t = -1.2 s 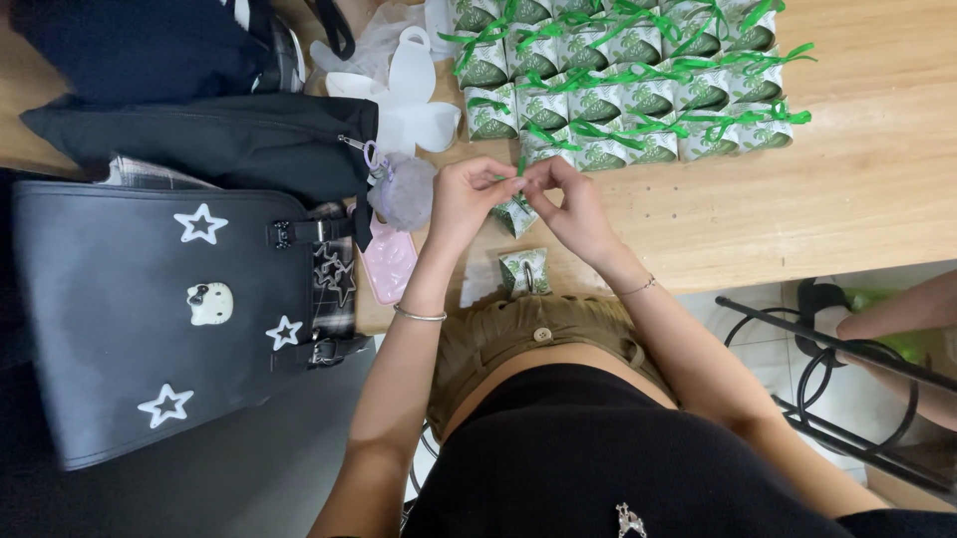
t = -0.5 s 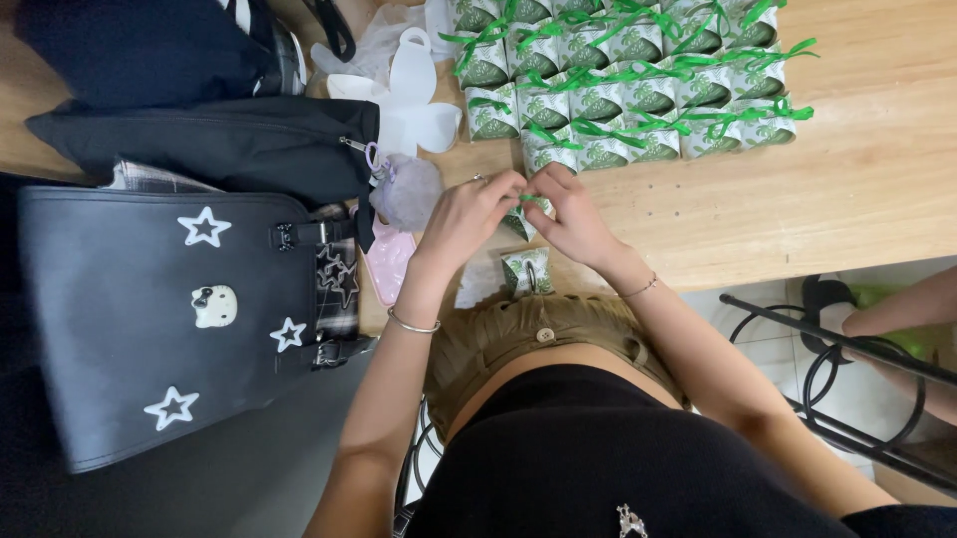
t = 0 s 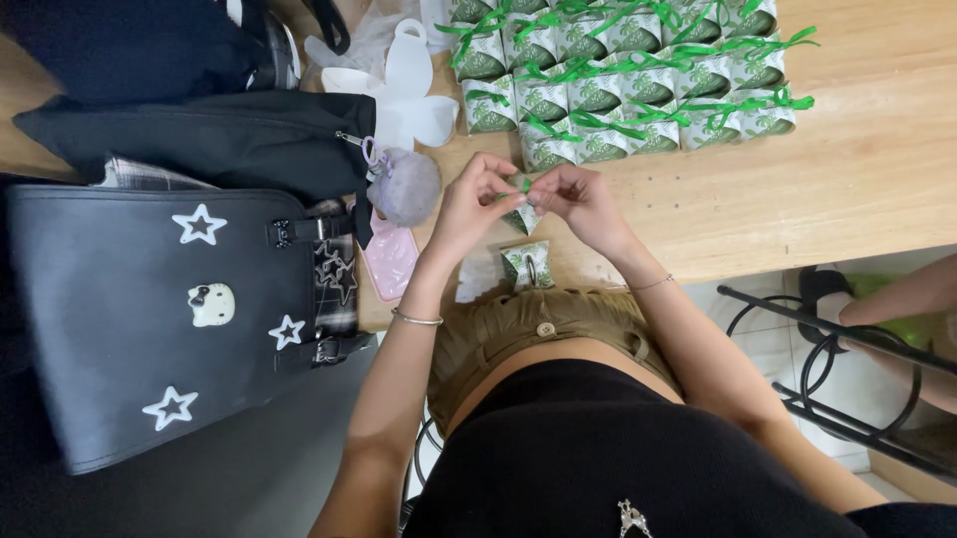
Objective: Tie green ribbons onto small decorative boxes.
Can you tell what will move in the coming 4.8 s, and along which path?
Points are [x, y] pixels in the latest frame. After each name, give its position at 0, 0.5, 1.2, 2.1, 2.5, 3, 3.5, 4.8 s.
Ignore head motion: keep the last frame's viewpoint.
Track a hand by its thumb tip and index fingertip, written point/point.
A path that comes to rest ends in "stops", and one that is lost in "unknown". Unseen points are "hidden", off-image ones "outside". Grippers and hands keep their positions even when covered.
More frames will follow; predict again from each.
small green and white patterned gift box: [523, 215] [520, 195] [527, 210] [529, 215] [529, 219] [527, 220] [533, 222] [534, 213]
green satin ribbon: [523, 184] [523, 195] [532, 202] [535, 193] [533, 186] [528, 196] [533, 198] [536, 199]
left hand: [520, 197]/[508, 171] [456, 201]/[447, 189] [514, 205]/[510, 200] [518, 191]/[527, 186] [525, 197]/[528, 186] [526, 200]/[522, 193] [533, 196]/[528, 189] [524, 198]/[526, 199]
right hand: [536, 195]/[535, 191] [625, 190]/[617, 185] [545, 214]/[550, 202] [551, 184]/[542, 186] [542, 187]/[537, 182] [539, 193]/[535, 188] [540, 205]/[547, 185] [561, 202]/[565, 194]

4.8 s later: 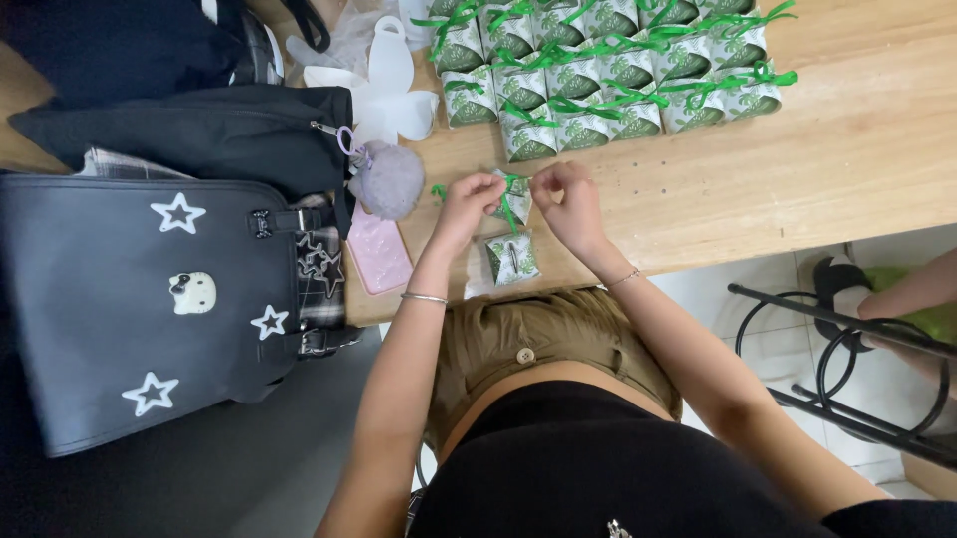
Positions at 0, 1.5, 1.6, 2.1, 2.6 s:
small green and white patterned gift box: [511, 199] [510, 194] [512, 201] [478, 137] [471, 130]
green satin ribbon: [511, 184] [510, 188] [511, 193] [478, 117] [468, 116]
left hand: [503, 184]/[506, 186] [507, 204]/[496, 179] [505, 198]/[493, 184] [474, 124]/[466, 114] [464, 200]/[445, 168]
right hand: [536, 185]/[539, 178] [546, 202]/[547, 189] [547, 216]/[548, 206] [546, 231]/[530, 212] [514, 247]/[508, 241]

